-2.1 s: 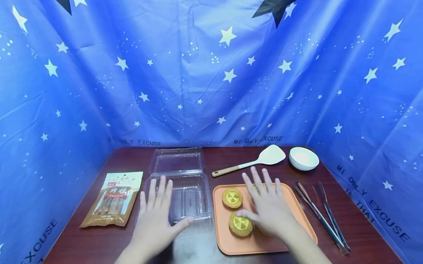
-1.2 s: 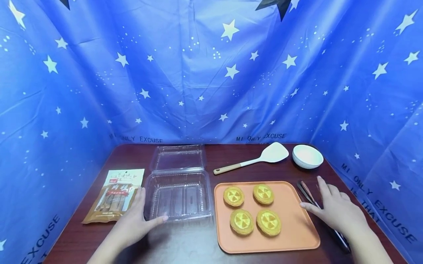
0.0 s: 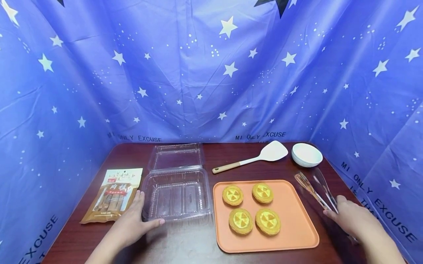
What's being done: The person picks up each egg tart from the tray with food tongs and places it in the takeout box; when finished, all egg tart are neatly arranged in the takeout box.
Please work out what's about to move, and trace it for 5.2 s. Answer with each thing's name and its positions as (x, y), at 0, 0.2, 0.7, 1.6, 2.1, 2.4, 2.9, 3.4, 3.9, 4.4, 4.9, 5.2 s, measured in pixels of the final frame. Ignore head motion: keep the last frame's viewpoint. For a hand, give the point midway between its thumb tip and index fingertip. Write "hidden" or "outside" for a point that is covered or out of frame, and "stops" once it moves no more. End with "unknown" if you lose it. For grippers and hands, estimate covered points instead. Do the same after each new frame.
metal food tongs: (324, 199) (316, 187) (297, 193) (291, 199) (289, 200) (288, 200) (273, 186) (242, 180) (208, 184) (191, 187) (183, 188) (182, 188)
yellow egg tart: (262, 193) (262, 193) (262, 193) (262, 193) (262, 192) (261, 192) (245, 179) (215, 175) (184, 186) (171, 190) (163, 191) (161, 191)
right hand: (335, 207) (332, 199) (313, 201) (307, 208) (307, 211) (307, 209) (293, 194) (261, 186) (228, 186) (210, 187) (201, 189) (198, 190)

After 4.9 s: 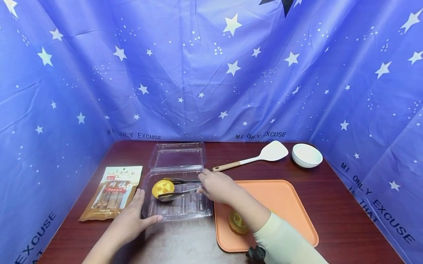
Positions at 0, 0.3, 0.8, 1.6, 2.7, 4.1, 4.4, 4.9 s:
metal food tongs: (186, 187) (184, 187) (185, 185) (226, 176) (256, 196) (236, 187) (221, 189) (200, 195)
yellow egg tart: (233, 195) (233, 195) (233, 195) (233, 195) (233, 195) (213, 185) (197, 188) (178, 200)
right hand: (202, 188) (199, 189) (200, 186) (242, 180) (271, 200) (255, 191) (239, 191) (219, 198)

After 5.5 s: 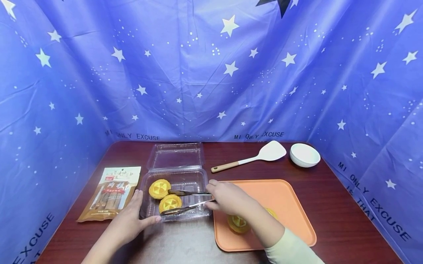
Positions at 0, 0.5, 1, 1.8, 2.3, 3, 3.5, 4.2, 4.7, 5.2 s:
metal food tongs: (191, 199) (200, 195) (225, 187) (255, 204) (262, 216) (263, 218) (260, 209) (234, 193) (216, 185) (204, 184)
yellow egg tart: (239, 221) (239, 221) (239, 221) (239, 221) (239, 221) (240, 220) (236, 210) (210, 193) (195, 186) (185, 184)
right hand: (210, 202) (218, 195) (242, 189) (273, 208) (280, 219) (282, 222) (279, 214) (254, 197) (234, 188) (221, 187)

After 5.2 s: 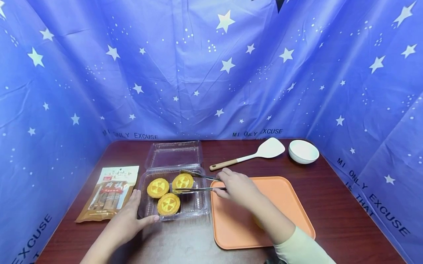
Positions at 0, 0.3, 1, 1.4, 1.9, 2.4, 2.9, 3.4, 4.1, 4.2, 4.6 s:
metal food tongs: (202, 183) (198, 182) (197, 184) (196, 184) (202, 180) (218, 177) (243, 179) (264, 188) (288, 207) (291, 211) (297, 220)
right hand: (219, 186) (216, 186) (213, 189) (213, 188) (218, 183) (234, 182) (258, 185) (279, 195) (305, 213) (307, 216) (314, 226)

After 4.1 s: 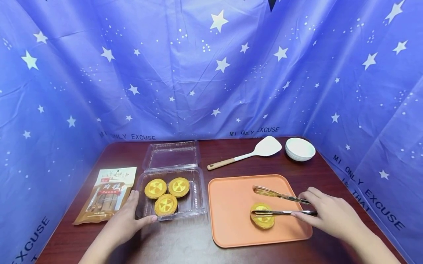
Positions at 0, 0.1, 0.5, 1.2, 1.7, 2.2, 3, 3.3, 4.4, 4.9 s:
metal food tongs: (284, 205) (287, 208) (294, 217) (291, 217) (283, 213) (271, 208) (245, 195) (233, 192) (209, 194) (209, 193)
yellow egg tart: (262, 216) (262, 216) (262, 216) (261, 215) (255, 211) (242, 205) (218, 191) (207, 190) (188, 199) (189, 201)
right hand: (301, 210) (303, 213) (310, 222) (307, 222) (302, 218) (289, 211) (264, 200) (252, 197) (228, 195) (227, 195)

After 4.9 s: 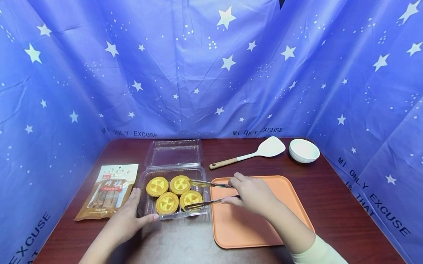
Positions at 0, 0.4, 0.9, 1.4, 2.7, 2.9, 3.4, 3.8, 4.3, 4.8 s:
metal food tongs: (212, 194) (214, 193) (218, 194) (257, 185) (325, 200) (325, 204) (326, 205) (326, 204) stops
right hand: (230, 196) (231, 197) (235, 200) (269, 192) (333, 203) stops

